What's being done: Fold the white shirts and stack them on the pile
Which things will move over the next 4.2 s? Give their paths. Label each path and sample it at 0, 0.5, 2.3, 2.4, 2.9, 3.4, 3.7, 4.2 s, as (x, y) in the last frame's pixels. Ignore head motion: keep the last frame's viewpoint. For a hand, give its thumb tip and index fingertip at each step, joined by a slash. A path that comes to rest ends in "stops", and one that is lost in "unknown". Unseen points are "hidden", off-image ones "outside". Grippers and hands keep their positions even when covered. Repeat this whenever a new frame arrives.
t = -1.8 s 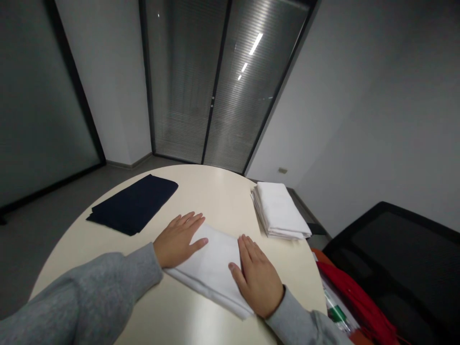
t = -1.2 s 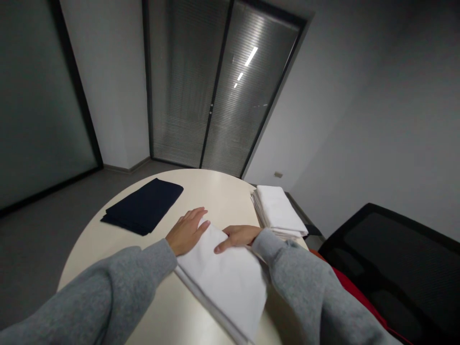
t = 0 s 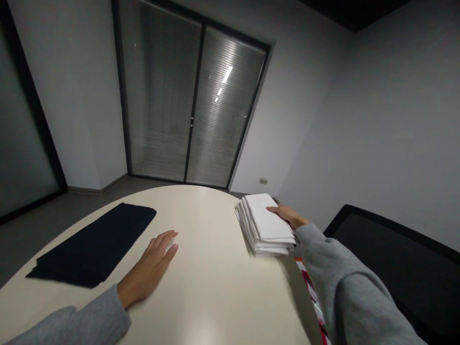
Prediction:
navy button-up shirt: (96, 243) (96, 243) (185, 224) (185, 225) (183, 273) (183, 254) (184, 231) (184, 233)
left hand: (174, 246)/(178, 236) (155, 236)/(149, 214) (175, 203)/(173, 203) (178, 200)/(175, 200) (181, 252)/(182, 245) (189, 254)/(195, 239) (175, 213)/(171, 204) (173, 208)/(170, 206)
right hand: (266, 208)/(267, 210) (242, 214)/(243, 202) unknown

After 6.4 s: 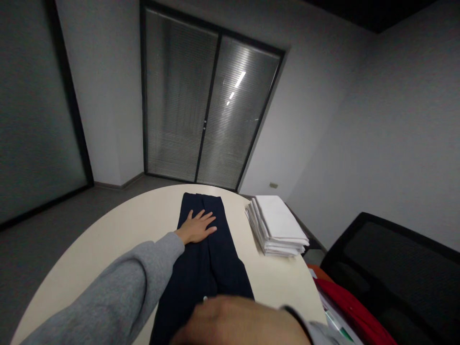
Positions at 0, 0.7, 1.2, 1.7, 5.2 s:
navy button-up shirt: (203, 268) (202, 272) (201, 276) (191, 276) (197, 293)
left hand: (216, 228)/(217, 219) (207, 225)/(213, 212) (197, 216)/(201, 208) (167, 201)/(166, 195) unknown
right hand: outside (205, 260)/(202, 246) (216, 250)/(217, 250) (217, 251)/(218, 249) (314, 307)/(307, 311)

